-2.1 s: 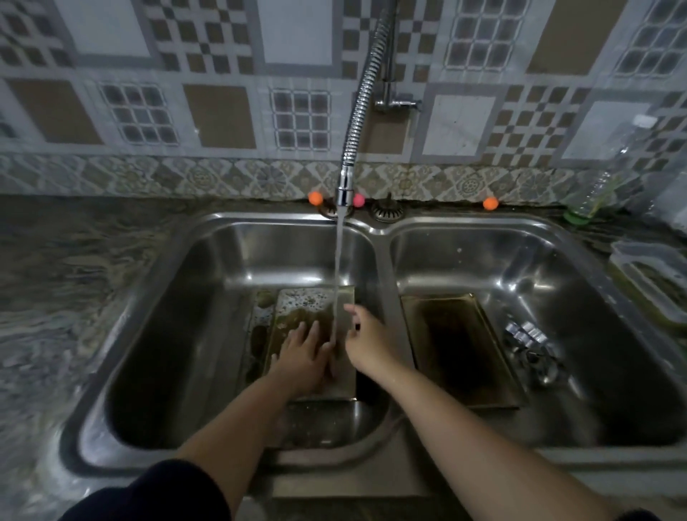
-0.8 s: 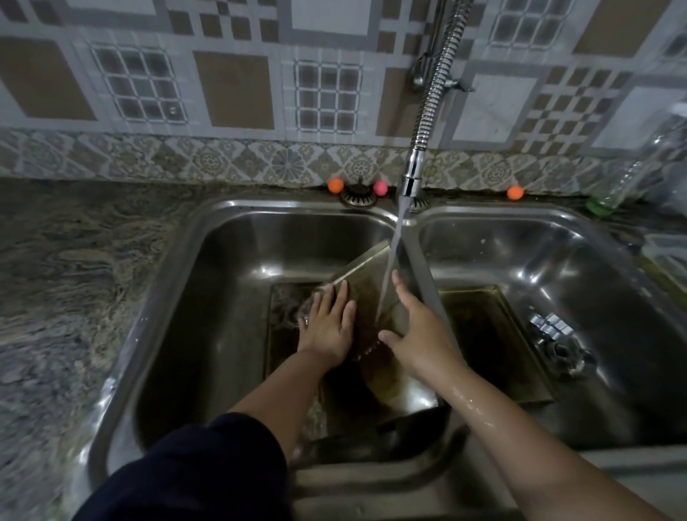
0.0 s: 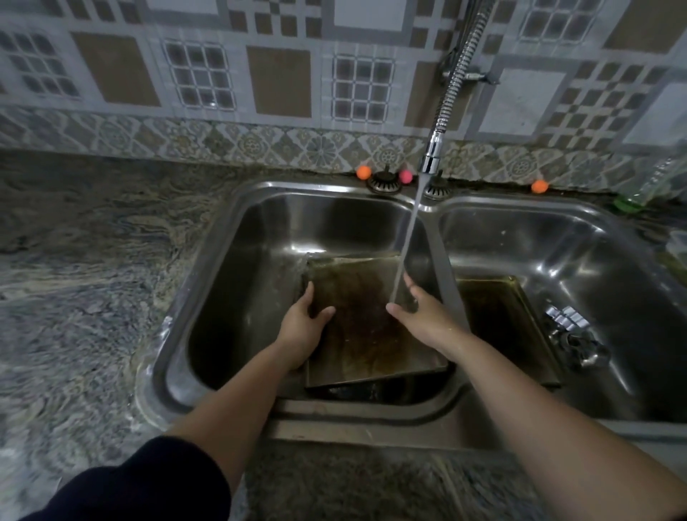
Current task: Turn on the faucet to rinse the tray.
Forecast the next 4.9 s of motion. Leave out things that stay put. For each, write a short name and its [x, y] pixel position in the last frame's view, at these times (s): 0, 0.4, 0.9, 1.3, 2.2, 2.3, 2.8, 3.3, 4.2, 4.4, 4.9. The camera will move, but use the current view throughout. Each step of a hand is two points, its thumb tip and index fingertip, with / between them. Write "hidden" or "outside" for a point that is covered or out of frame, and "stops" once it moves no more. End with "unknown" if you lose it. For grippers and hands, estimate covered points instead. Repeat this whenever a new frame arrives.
stained metal baking tray: [365, 320] [350, 302] [399, 259] [415, 285] [372, 247] [360, 240] [313, 273] [485, 270] [510, 333] [512, 335] [511, 325]
left hand: [332, 304]/[309, 278] [321, 280]/[304, 239] [370, 296]/[391, 245] [405, 233]/[401, 211] [383, 288]/[364, 234] [366, 284]/[358, 228] [255, 249]/[243, 225] [407, 268]/[414, 272] [476, 302]/[448, 263] [478, 301]/[448, 264] [382, 315]/[359, 286]
right hand: [387, 301]/[405, 270] [371, 269]/[383, 254] [397, 209]/[399, 210] [411, 234]/[409, 203] [408, 217]/[411, 191] [387, 212]/[394, 191] [343, 252]/[358, 219] [494, 242]/[495, 189] [530, 319]/[540, 292] [528, 314]/[533, 294] [396, 307]/[387, 285]

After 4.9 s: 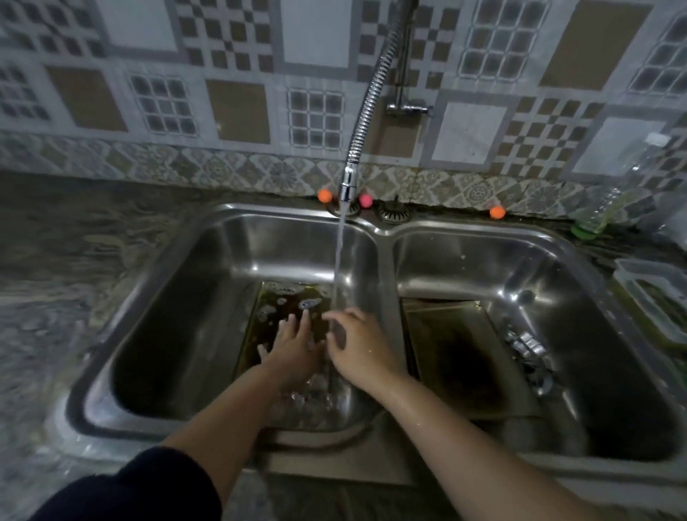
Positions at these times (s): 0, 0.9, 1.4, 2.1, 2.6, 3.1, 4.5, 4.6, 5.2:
burnt golden baking tray: [286, 328] [290, 331] [292, 342] [336, 334] [326, 331] [293, 307] [318, 275] [316, 265] [281, 292]
left hand: [323, 337]/[306, 308] [273, 332]/[263, 320] [272, 333]/[266, 318] [309, 317]/[303, 300] [297, 317]/[266, 270] [267, 300]/[242, 246] [268, 278]/[279, 279] [276, 282]/[283, 268] [215, 273]/[205, 232]
right hand: [327, 330]/[322, 307] [290, 338]/[321, 311] [298, 331]/[322, 305] [336, 310]/[357, 259] [338, 316]/[361, 264] [284, 241]/[323, 229] [324, 235]/[345, 209] [321, 230]/[337, 204] [279, 261]/[295, 233]

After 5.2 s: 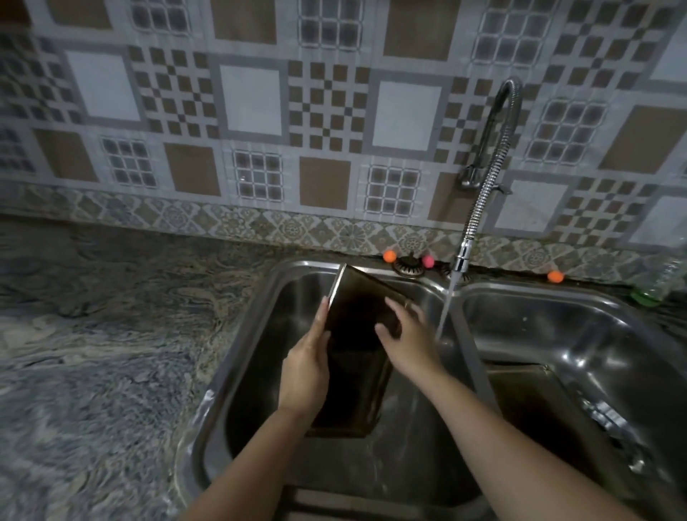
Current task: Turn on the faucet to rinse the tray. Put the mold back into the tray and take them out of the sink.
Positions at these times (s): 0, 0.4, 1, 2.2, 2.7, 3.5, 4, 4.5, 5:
burnt golden baking tray: [356, 349] [390, 360] [557, 362] [545, 435] [532, 414] stops
flexible chrome faucet spout: [491, 180] [491, 180] [491, 180] [491, 180] [511, 150] [513, 154] [512, 156] [500, 201] [500, 201]
chrome faucet lever: [505, 190] [505, 190] [505, 190] [505, 190] [505, 190] [505, 170] [500, 173] [501, 179] [501, 179]
left hand: [325, 332]/[326, 295] [344, 343]/[332, 322] [510, 390]/[470, 355] [519, 371]/[503, 335] [509, 195]/[505, 137] [506, 213]/[508, 166] [499, 218]/[493, 168] [500, 342]/[487, 325] [627, 431]/[606, 400]
right hand: [375, 322]/[386, 295] [410, 355]/[422, 313] [596, 360]/[581, 302] [548, 387]/[534, 367] [523, 244]/[523, 218] [506, 164]/[509, 145] [503, 178]/[507, 156] [567, 326]/[560, 326] [659, 424]/[641, 412]

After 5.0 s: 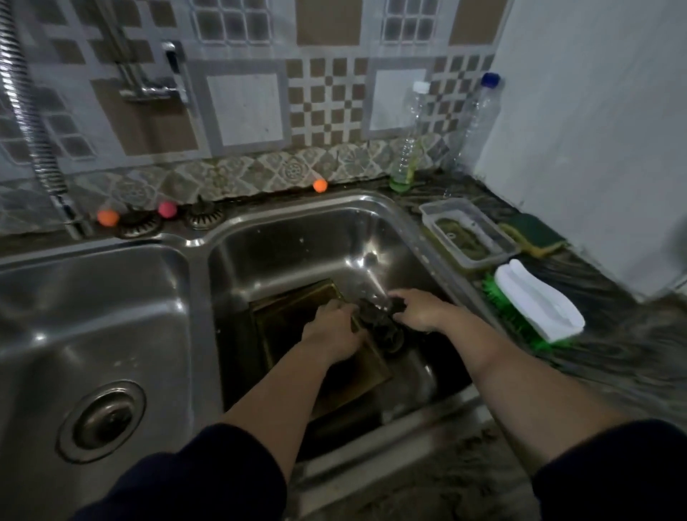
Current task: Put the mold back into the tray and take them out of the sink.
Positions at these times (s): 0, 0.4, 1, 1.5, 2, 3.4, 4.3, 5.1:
burnt golden baking tray: [317, 346] [317, 346] [317, 346] [317, 346] [317, 346] [320, 344] [313, 247] [308, 220]
bunch of metal cookie molds: [378, 317] [376, 322] [374, 319] [347, 272] [315, 328] [307, 318] [299, 226] [293, 209]
left hand: [366, 328]/[356, 302] [386, 342]/[371, 290] [368, 324]/[366, 306] [349, 296]/[334, 253] [315, 357]/[295, 320] [324, 315]/[280, 307] [325, 242]/[264, 200] [321, 230]/[252, 182]
right hand: [390, 310]/[384, 301] [385, 329]/[379, 293] [376, 298]/[374, 298] [370, 281]/[348, 258] [339, 329]/[319, 310] [328, 305]/[348, 286] [330, 226]/[359, 175] [318, 212]/[355, 135]

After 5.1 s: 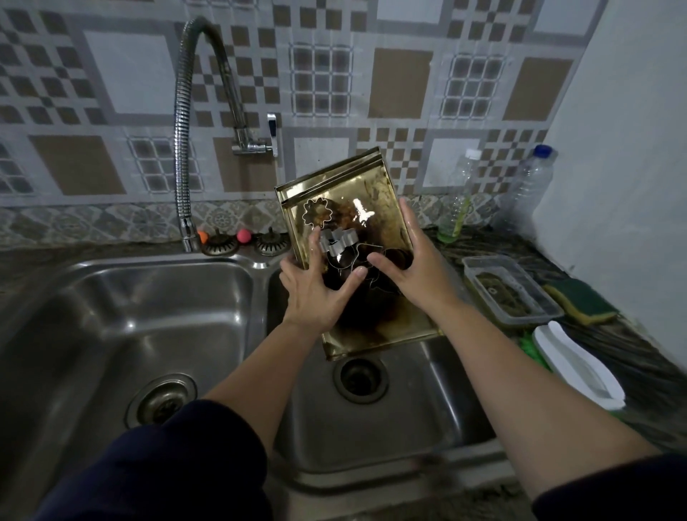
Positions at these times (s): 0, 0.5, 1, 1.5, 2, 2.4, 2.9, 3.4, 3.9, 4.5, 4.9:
burnt golden baking tray: [357, 258] [354, 248] [347, 248] [326, 243] [327, 182] [349, 156] [339, 267] [130, 412] outside outside outside
bunch of metal cookie molds: [346, 247] [340, 238] [333, 240] [309, 244] [309, 194] [329, 160] [320, 236] [113, 362] outside outside outside
left hand: [367, 268]/[317, 223] [365, 258]/[313, 215] [357, 259]/[306, 220] [335, 263]/[284, 225] [347, 220]/[280, 163] [376, 194]/[286, 116] [353, 281]/[277, 183] [123, 403]/[60, 307] outside outside outside
right hand: [366, 252]/[405, 194] [361, 242]/[400, 181] [354, 243]/[392, 182] [331, 247]/[367, 170] [342, 205]/[402, 101] [371, 176]/[463, 39] [365, 256]/[443, 168] [155, 368]/[252, 287] outside outside outside

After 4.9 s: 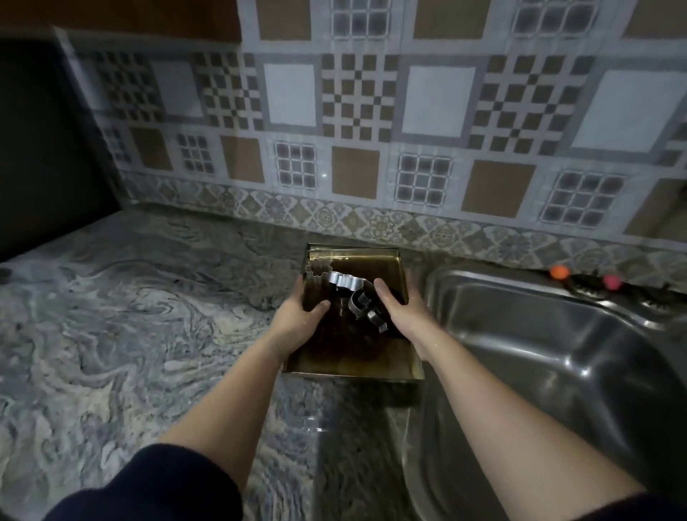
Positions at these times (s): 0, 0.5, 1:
burnt golden baking tray: [353, 315] [353, 276] [351, 263]
bunch of metal cookie molds: [354, 294] [354, 257] [350, 246]
left hand: [328, 300]/[310, 277] [335, 254]/[333, 245] [327, 246]/[321, 242]
right hand: [378, 275]/[411, 266] [370, 244]/[392, 246] [374, 239]/[402, 243]

